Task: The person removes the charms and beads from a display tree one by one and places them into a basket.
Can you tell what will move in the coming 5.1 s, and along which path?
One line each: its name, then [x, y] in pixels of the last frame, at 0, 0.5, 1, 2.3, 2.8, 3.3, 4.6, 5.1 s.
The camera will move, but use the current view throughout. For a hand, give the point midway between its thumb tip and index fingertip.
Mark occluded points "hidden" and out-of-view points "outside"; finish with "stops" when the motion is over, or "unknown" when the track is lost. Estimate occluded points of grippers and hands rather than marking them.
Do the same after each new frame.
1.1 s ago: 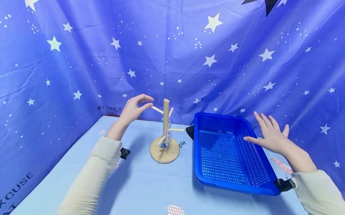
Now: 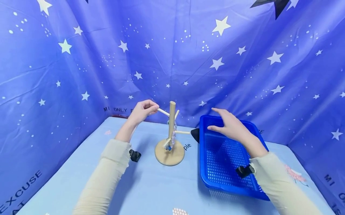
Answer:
white bead bracelet: [175, 125] [175, 125] [175, 126] [178, 118] [179, 115] [188, 111] [211, 118] [213, 120]
right hand: [213, 117] [187, 119] [177, 124] [181, 115] [183, 111] [195, 108] [220, 114] [221, 116]

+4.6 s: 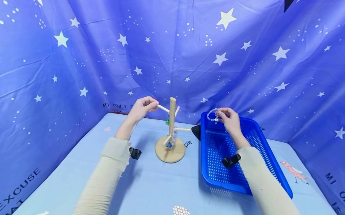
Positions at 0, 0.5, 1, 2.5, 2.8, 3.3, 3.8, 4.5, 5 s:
white bead bracelet: [213, 115] [215, 118] [214, 119] [212, 139] stops
right hand: [222, 111] [223, 114] [222, 115] [221, 133] [221, 129] [218, 120] [214, 116] [203, 114] [196, 115]

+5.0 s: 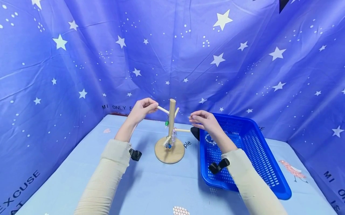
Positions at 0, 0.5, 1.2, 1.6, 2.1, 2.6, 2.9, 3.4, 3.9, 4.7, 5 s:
pink bead bracelet: [174, 136] [174, 136] [174, 136] [174, 136] [176, 135] [177, 137] [179, 137] [186, 136] [190, 135] [202, 131] [207, 129]
right hand: [194, 116] [189, 117] [183, 123] [179, 126] [179, 129] [183, 130] [185, 130] [189, 129] [195, 128] [207, 123] [212, 121]

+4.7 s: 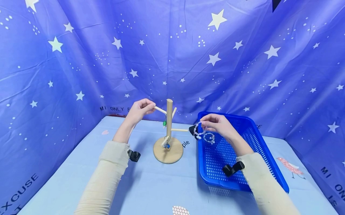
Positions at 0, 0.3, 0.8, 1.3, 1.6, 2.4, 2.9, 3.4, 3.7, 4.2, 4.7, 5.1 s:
pink bead bracelet: [199, 130] [204, 128] [212, 126] [215, 132] [219, 138] [223, 141] stops
right hand: [204, 122] [209, 120] [217, 119] [221, 126] [225, 134] [227, 125] [213, 122] [190, 132] [177, 140] [170, 145] stops

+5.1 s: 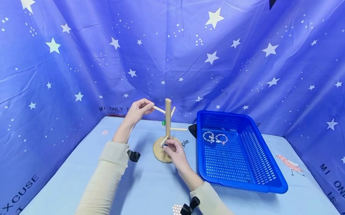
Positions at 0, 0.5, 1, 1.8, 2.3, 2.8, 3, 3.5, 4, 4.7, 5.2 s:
blue charm keyring: [164, 143] [163, 148] [160, 151] [162, 151] [167, 149] [174, 146] [177, 143] [188, 134] [202, 119] [222, 117] [230, 130]
right hand: [167, 145] [166, 146] [164, 149] [166, 149] [172, 146] [179, 143] [183, 141] [194, 131] [209, 115] [228, 113] [236, 128]

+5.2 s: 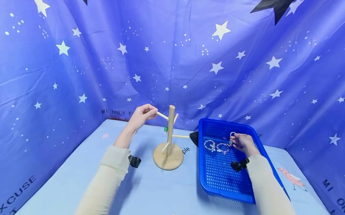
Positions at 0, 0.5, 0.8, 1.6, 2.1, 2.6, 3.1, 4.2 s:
blue charm keyring: [232, 139] [233, 145] [232, 147] [233, 150] stops
green charm keyring: [166, 129] [166, 129] [166, 129] [166, 129] [166, 129] [166, 129] hidden [181, 124]
left hand: [159, 112] [159, 110] [159, 110] [159, 112] [166, 109] [178, 111] [178, 109] [178, 108]
right hand: [238, 136] [238, 142] [241, 140] [225, 124] [215, 124] [209, 124] [201, 124] [186, 118]

